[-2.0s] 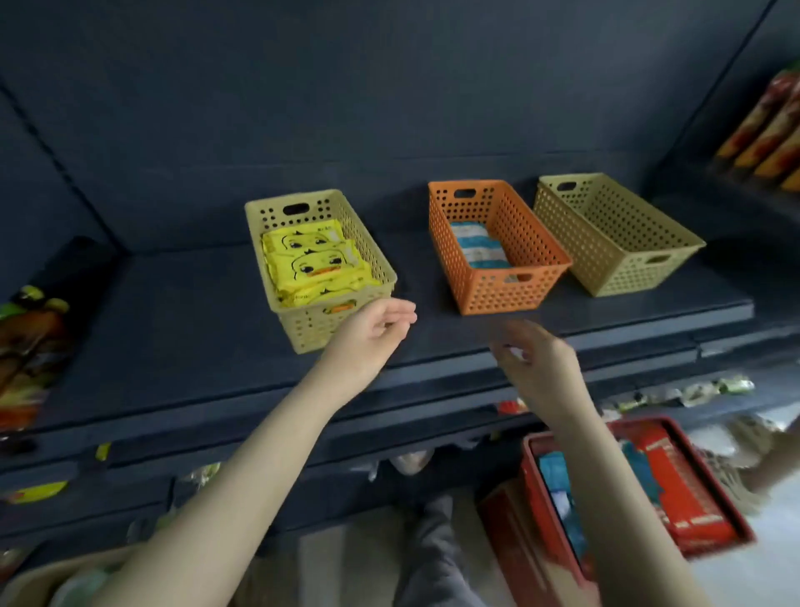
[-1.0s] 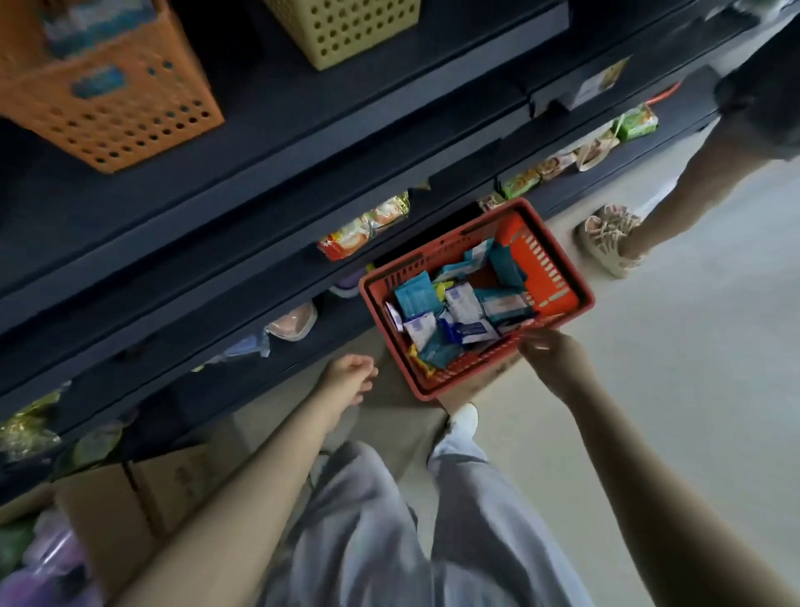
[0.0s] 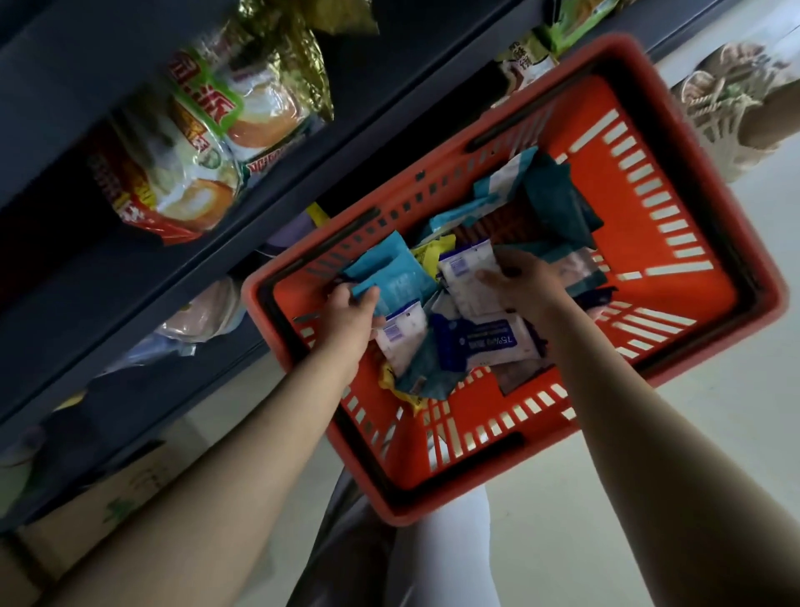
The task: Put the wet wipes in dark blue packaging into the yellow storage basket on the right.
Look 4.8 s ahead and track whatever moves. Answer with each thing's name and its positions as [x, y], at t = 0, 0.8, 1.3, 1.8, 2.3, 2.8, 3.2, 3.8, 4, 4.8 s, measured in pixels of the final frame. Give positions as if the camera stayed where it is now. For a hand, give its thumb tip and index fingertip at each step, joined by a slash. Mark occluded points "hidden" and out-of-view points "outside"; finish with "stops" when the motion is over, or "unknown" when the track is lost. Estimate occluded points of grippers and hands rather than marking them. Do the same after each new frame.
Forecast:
teal wet wipes pack: [398, 280] [340, 351] hidden hidden hidden hidden hidden hidden hidden hidden
dark blue alcohol wipes pack: [475, 280] outside hidden hidden hidden hidden hidden hidden hidden hidden
left hand: [371, 287]/[363, 287] [170, 252]/[215, 240] unknown

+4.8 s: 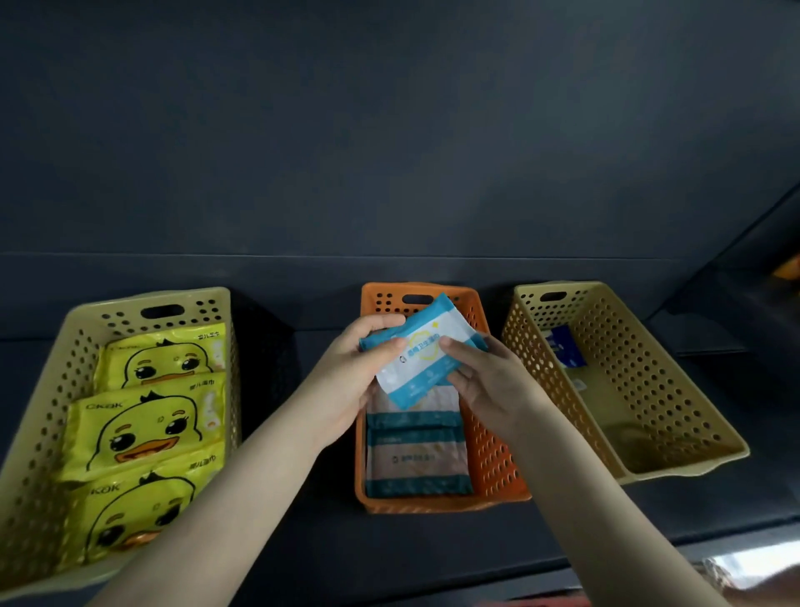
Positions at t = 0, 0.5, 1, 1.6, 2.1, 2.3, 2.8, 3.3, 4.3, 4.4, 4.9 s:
teal wet wipes pack: [422, 352] [437, 399] [414, 399] stops
left hand: [406, 338]/[408, 318] [396, 349]/[395, 311] [383, 353]/[356, 313] [385, 353]/[359, 313] [281, 574]/[309, 527] outside outside outside outside outside outside
right hand: [440, 341]/[440, 330] [449, 396]/[453, 370] [426, 450]/[429, 424] [426, 438]/[418, 417] [418, 598]/[421, 566] outside outside outside outside outside outside

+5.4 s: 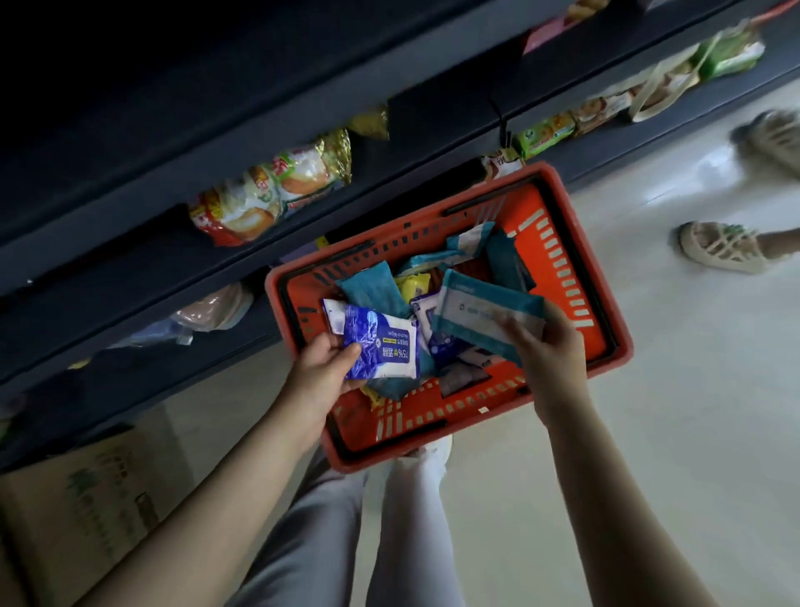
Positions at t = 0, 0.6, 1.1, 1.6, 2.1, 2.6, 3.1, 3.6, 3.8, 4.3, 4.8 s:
dark blue alcohol wipes pack: [381, 344] hidden hidden hidden hidden hidden hidden hidden hidden outside outside
teal wet wipes pack: [488, 317] hidden hidden hidden hidden outside outside stops

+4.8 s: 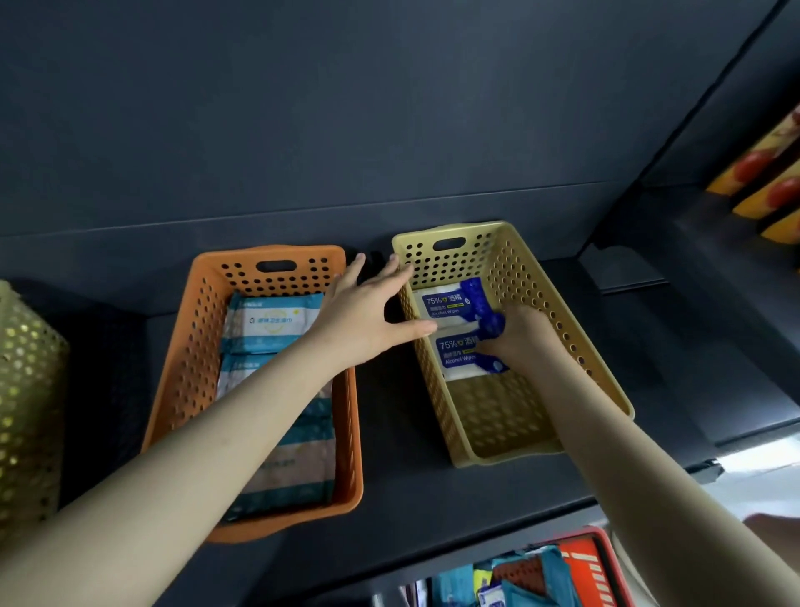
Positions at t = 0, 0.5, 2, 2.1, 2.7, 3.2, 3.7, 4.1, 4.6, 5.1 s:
left hand: [436, 317]/[414, 255] [336, 362]/[344, 317] outside outside outside outside [465, 603]/[466, 602] outside outside outside
right hand: [477, 344]/[492, 320] [490, 363]/[496, 332] outside outside outside outside outside outside outside outside

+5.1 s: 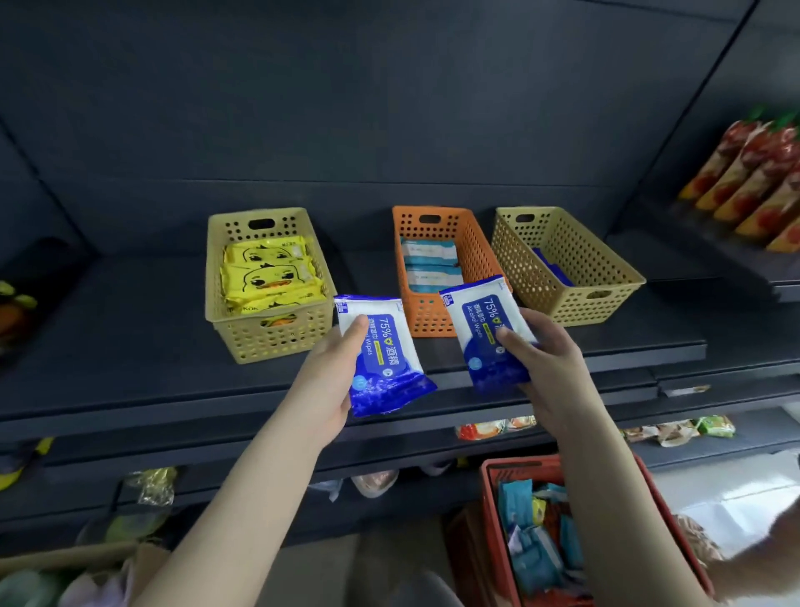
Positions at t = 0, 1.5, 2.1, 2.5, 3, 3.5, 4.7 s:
dark blue alcohol wipes pack: [381, 354] [491, 220] [528, 217] [549, 257] [537, 273] [543, 273] [557, 270]
dark blue alcohol wipes pack: [490, 332] [527, 251] stops
left hand: [370, 315]/[370, 322] [467, 214]/[465, 214] [503, 213]/[502, 213] [518, 209]/[517, 219] [512, 211]/[508, 220] [519, 213]/[513, 216] [479, 560]/[496, 567]
right hand: [501, 327]/[506, 311] [530, 243]/[537, 232] [542, 213]/[540, 216] [560, 252]/[562, 243] [547, 267]/[551, 250] [541, 261]/[547, 252] outside

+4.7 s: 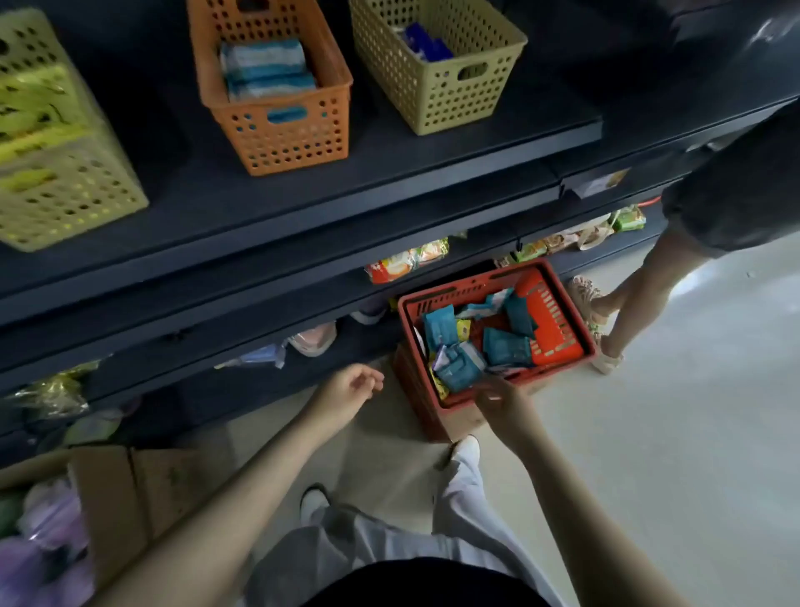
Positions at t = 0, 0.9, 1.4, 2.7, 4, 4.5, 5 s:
teal wet wipes pack: [460, 368] [460, 368] [464, 366] [282, 256] [145, 29] [142, 36] outside
teal wet wipes pack: [506, 348] [506, 348] [499, 344] [380, 229] outside [256, 67] [235, 40]
left hand: [369, 380]/[383, 382] [452, 356]/[444, 356] [460, 364]/[453, 364] [235, 186]/[268, 222] outside outside/[123, 5] outside
right hand: [477, 402]/[471, 392] [501, 343]/[500, 336] [499, 347]/[501, 346] [342, 199]/[354, 185] [265, 12]/outside [266, 77]/[258, 63] [238, 28]/[248, 31]

